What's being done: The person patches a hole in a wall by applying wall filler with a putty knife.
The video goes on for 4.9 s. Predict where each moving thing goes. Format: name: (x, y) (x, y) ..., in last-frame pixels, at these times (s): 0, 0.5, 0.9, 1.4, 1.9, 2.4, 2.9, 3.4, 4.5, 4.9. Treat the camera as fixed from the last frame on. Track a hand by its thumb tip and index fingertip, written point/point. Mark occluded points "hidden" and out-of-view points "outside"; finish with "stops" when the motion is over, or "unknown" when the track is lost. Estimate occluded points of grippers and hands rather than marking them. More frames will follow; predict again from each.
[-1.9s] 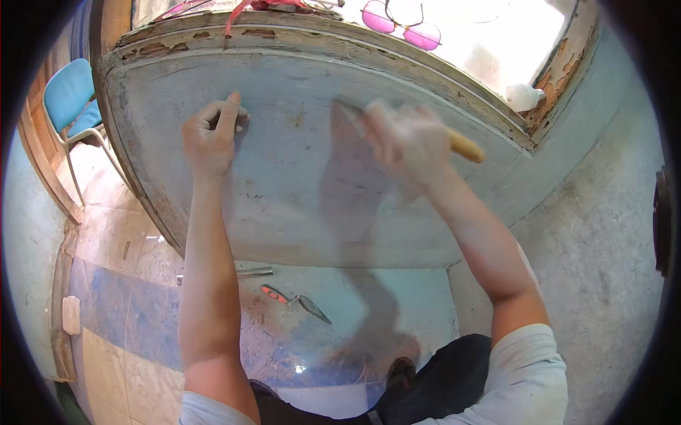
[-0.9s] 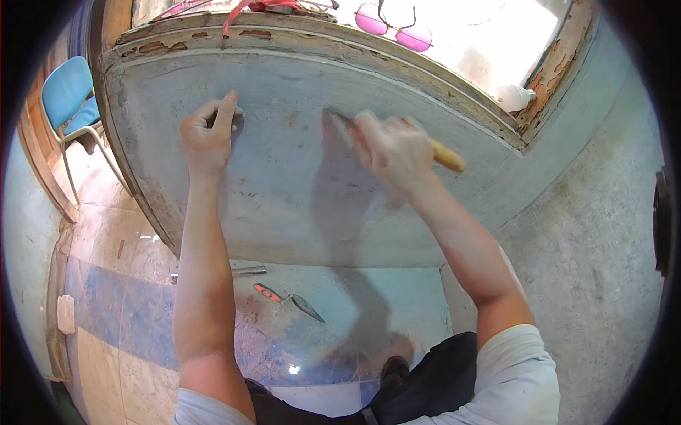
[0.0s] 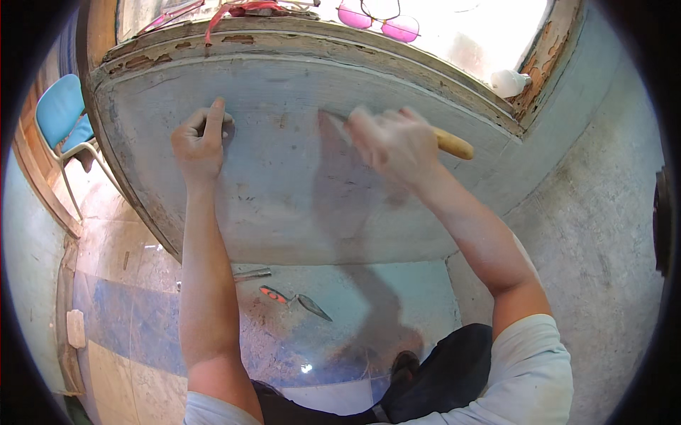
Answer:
pointed trowel with yellow wooden handle: (383, 129) (397, 121) (383, 134) (397, 147) (402, 144) (409, 143) (383, 147) (269, 155) (296, 186) (285, 197)
left hand: (221, 101)/(229, 120) (220, 100)/(228, 118) (219, 101)/(227, 120) (220, 102)/(227, 122) (219, 102)/(228, 121) (220, 100)/(229, 121) (261, 117)/(275, 134) (247, 129)/(289, 144) (292, 208)/(269, 172) (284, 199)/(278, 192)
right hand: (354, 126)/(369, 131) (369, 119)/(383, 124) (356, 130)/(371, 134) (378, 143)/(387, 145) (385, 135)/(396, 138) (391, 135)/(406, 138) (377, 144)/(384, 134) (286, 134)/(279, 131) (335, 151)/(311, 161) (345, 133)/(310, 146)

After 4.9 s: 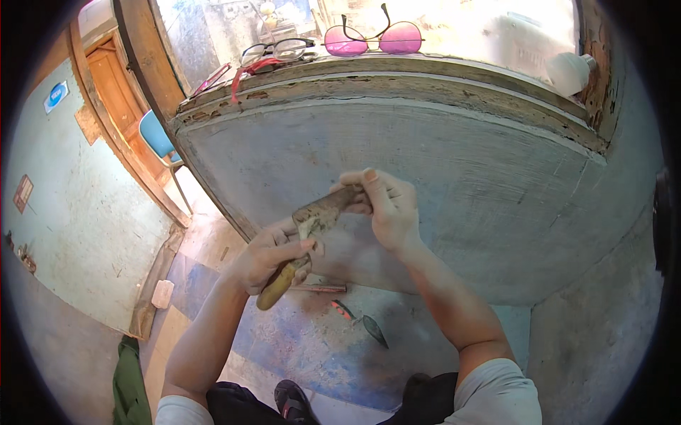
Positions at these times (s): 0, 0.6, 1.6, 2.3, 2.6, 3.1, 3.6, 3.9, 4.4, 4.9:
pointed trowel with yellow wooden handle: (311, 227) (300, 171) (328, 203) (328, 162) (332, 214) (331, 192) (316, 149) (323, 196) (325, 168) (332, 243)
left hand: (305, 230)/(318, 221) (284, 159)/(311, 182) (325, 192)/(337, 197) (328, 172)/(336, 175) (326, 207)/(333, 203) (331, 201)/(334, 196) (321, 163)/(328, 167) (322, 188)/(329, 198) (329, 171)/(332, 178) (330, 236)/(341, 234)
right hand: (368, 167)/(342, 180) (413, 156)/(385, 171) (411, 177)/(390, 193) (422, 172)/(398, 191) (411, 174)/(390, 190) (414, 171)/(392, 190) (415, 171)/(394, 189) (413, 177)/(392, 195) (406, 174)/(387, 193) (381, 223)/(376, 219)

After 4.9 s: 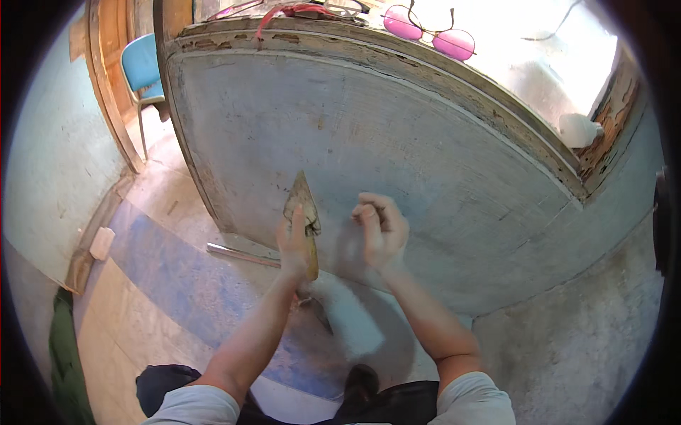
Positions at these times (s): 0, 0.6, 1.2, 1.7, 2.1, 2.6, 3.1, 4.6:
pointed trowel with yellow wooden handle: (303, 218) (344, 174) (335, 161) (330, 163) (330, 161) (329, 194) (329, 184) (334, 169)
left hand: (304, 209)/(314, 210) (333, 178)/(344, 177) (329, 172)/(340, 179) (321, 172)/(339, 180) (321, 169)/(343, 179) (321, 190)/(337, 199) (322, 181)/(342, 192) (325, 163)/(349, 179)
right hand: (366, 208)/(359, 202) (331, 208)/(327, 206) (327, 203)/(330, 199) (317, 205)/(315, 204) (320, 202)/(320, 196) (318, 218)/(319, 211) (325, 210)/(324, 205) (331, 190)/(327, 192)

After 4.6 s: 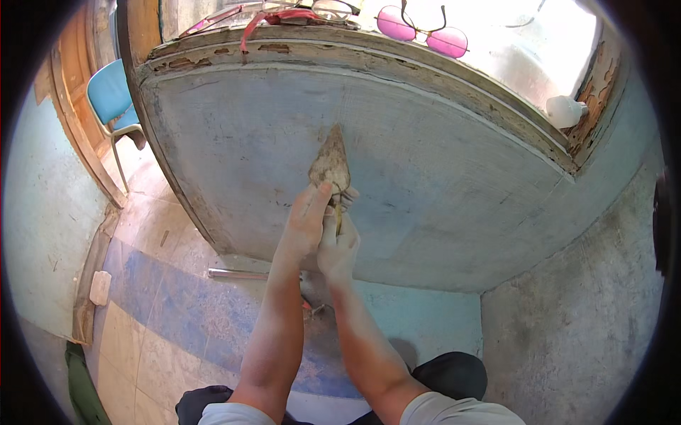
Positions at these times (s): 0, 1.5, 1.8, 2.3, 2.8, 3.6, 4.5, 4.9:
pointed trowel with yellow wooden handle: (331, 178) (331, 180) (329, 177) (324, 206) (318, 197) (319, 184) (331, 184) (324, 195)
left hand: (324, 175)/(348, 186) (322, 185)/(342, 194) (323, 187)/(342, 195) (318, 205)/(335, 210) (316, 197)/(333, 201) (312, 182)/(326, 189) (325, 183)/(329, 198) (317, 191)/(322, 203)
right hand: (332, 200)/(326, 202) (327, 213)/(323, 216) (325, 215)/(323, 211) (322, 228)/(319, 225) (316, 222)/(318, 216) (321, 204)/(318, 203) (329, 201)/(324, 200) (323, 213)/(317, 212)

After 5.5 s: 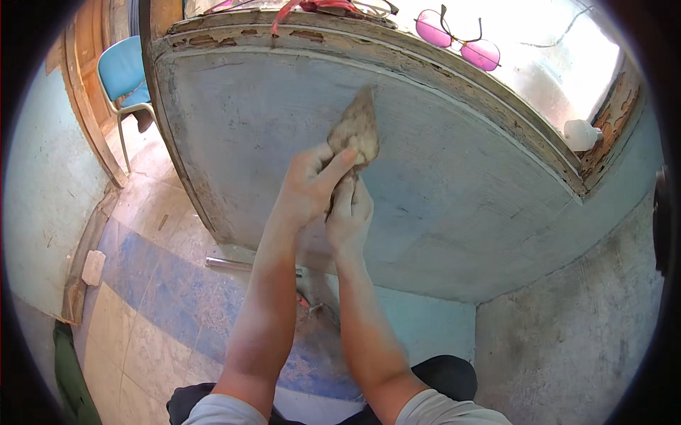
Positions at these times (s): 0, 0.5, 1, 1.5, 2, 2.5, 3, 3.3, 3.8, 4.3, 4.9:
pointed trowel with yellow wooden handle: (354, 146) (354, 146) (349, 154) (343, 173) (334, 194) (332, 187) (328, 148) (325, 187) (325, 173) (328, 138) (349, 138)
left hand: (350, 162)/(352, 173) (351, 162)/(348, 177) (339, 167)/(339, 179) (341, 178)/(340, 190) (330, 191)/(331, 202) (336, 187)/(331, 201) (330, 156)/(332, 165) (320, 186)/(323, 194) (321, 171)/(320, 184) (324, 152)/(326, 163) (306, 154)/(319, 159)
right hand: (348, 184)/(337, 187) (344, 182)/(334, 185) (335, 186)/(325, 186) (333, 200)/(327, 198) (327, 210)/(324, 211) (334, 204)/(326, 205) (325, 182)/(321, 179) (322, 206)/(315, 205) (313, 200)/(314, 194) (314, 184)/(316, 180) (372, 190)/(370, 185)

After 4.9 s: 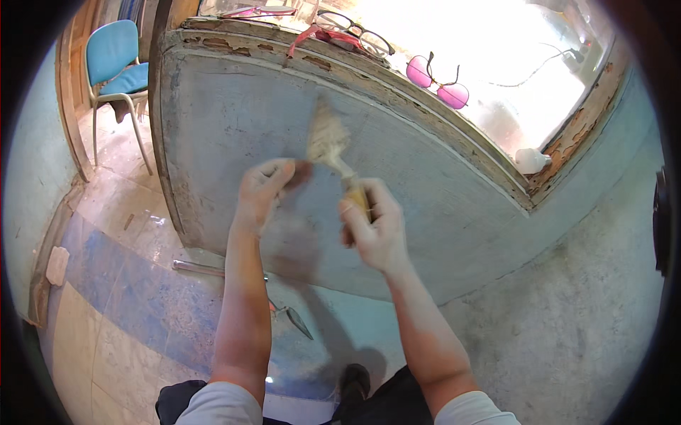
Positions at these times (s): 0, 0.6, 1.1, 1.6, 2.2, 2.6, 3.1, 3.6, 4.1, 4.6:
pointed trowel with yellow wooden handle: (332, 155) (384, 166) (394, 166) (411, 152) (393, 166) (403, 149) (368, 185) (373, 173) (389, 153) (361, 185)
left hand: (288, 166)/(298, 170) (255, 168)/(266, 167) (331, 184)/(275, 141) (338, 186)/(277, 141) stops
right hand: (349, 201)/(346, 197) (386, 217)/(389, 180) (392, 218)/(389, 187) (396, 213)/(399, 179) (387, 218)/(387, 184) (386, 209)/(391, 171) (375, 231)/(373, 195) (372, 229)/(371, 189) (376, 216)/(376, 178) (370, 230)/(366, 192)

